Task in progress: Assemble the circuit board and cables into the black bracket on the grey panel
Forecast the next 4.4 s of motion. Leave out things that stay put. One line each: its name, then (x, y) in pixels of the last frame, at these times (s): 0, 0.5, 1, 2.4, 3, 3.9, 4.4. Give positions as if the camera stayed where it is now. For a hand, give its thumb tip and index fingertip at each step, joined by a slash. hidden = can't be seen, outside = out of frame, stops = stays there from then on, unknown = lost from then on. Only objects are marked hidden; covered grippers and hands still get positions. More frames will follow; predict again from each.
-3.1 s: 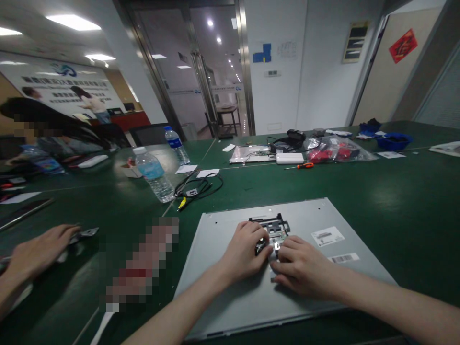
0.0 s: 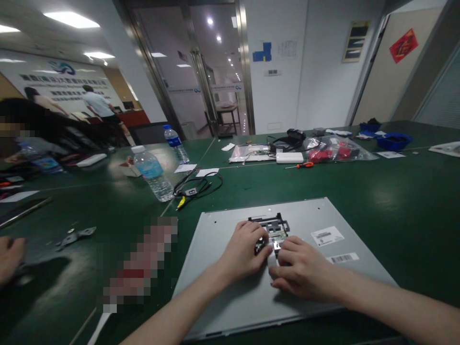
right hand: (273, 283)/(277, 275) (273, 277)/(272, 267) (273, 278)/(275, 271) (274, 283)/(271, 270) (275, 277)/(269, 266) (274, 283)/(271, 272) (274, 290)/(274, 278)

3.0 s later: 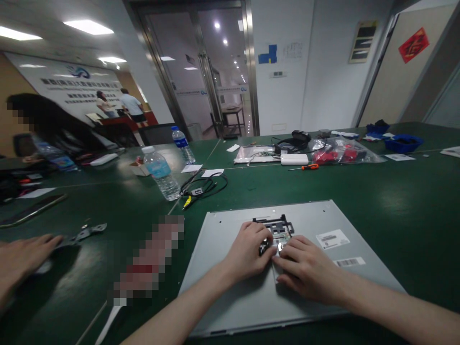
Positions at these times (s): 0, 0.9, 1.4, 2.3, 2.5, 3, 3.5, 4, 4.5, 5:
right hand: (279, 277)/(274, 266) (278, 283)/(276, 272) (278, 290)/(278, 278) (278, 281)/(275, 268) (279, 281)/(275, 268) (278, 286)/(274, 273) (279, 290)/(270, 276) (278, 289)/(271, 275) (278, 292)/(276, 278) (279, 282)/(275, 269)

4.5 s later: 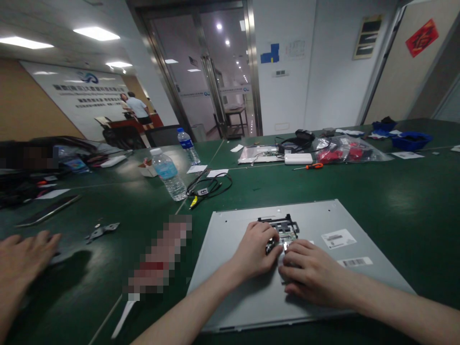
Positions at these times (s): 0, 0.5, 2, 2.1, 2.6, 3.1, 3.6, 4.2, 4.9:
right hand: (286, 288)/(283, 275) (286, 279)/(282, 267) (286, 279)/(282, 268) (286, 278)/(282, 268) (286, 276)/(282, 267) (286, 277)/(282, 267) (286, 277)/(278, 264) (285, 281)/(281, 269) (285, 278)/(280, 266)

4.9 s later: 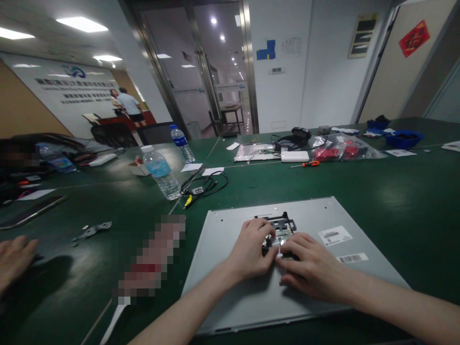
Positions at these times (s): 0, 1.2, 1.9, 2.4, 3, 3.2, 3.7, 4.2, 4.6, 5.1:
right hand: (282, 278)/(277, 266) (283, 279)/(276, 263) (283, 280)/(276, 267) (284, 279)/(275, 261) (284, 279)/(277, 263) (284, 280)/(277, 265) (282, 284)/(278, 276) (283, 277)/(273, 261) (283, 278)/(276, 263) (283, 279)/(278, 270)

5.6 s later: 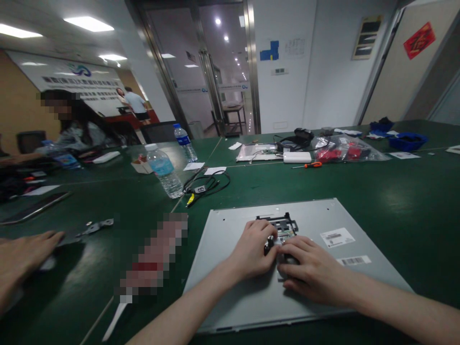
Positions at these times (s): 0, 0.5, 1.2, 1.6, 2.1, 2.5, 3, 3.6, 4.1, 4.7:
right hand: (285, 284)/(280, 274) (285, 281)/(277, 266) (287, 279)/(280, 265) (286, 282)/(281, 273) (286, 276)/(278, 262) (285, 282)/(279, 267) (284, 287)/(281, 276) (287, 300)/(285, 293) (285, 280)/(281, 269) (285, 291)/(282, 280)

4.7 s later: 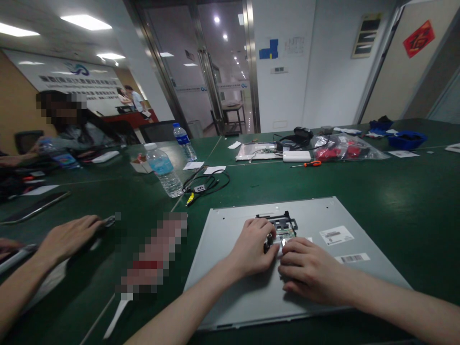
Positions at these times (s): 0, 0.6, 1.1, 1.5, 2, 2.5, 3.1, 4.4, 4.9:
right hand: (284, 288)/(281, 278) (283, 279)/(277, 264) (285, 279)/(278, 264) (284, 282)/(280, 270) (285, 302)/(278, 283) (283, 283)/(275, 263) (283, 285)/(277, 266) (284, 275)/(278, 262) (284, 275)/(280, 263)

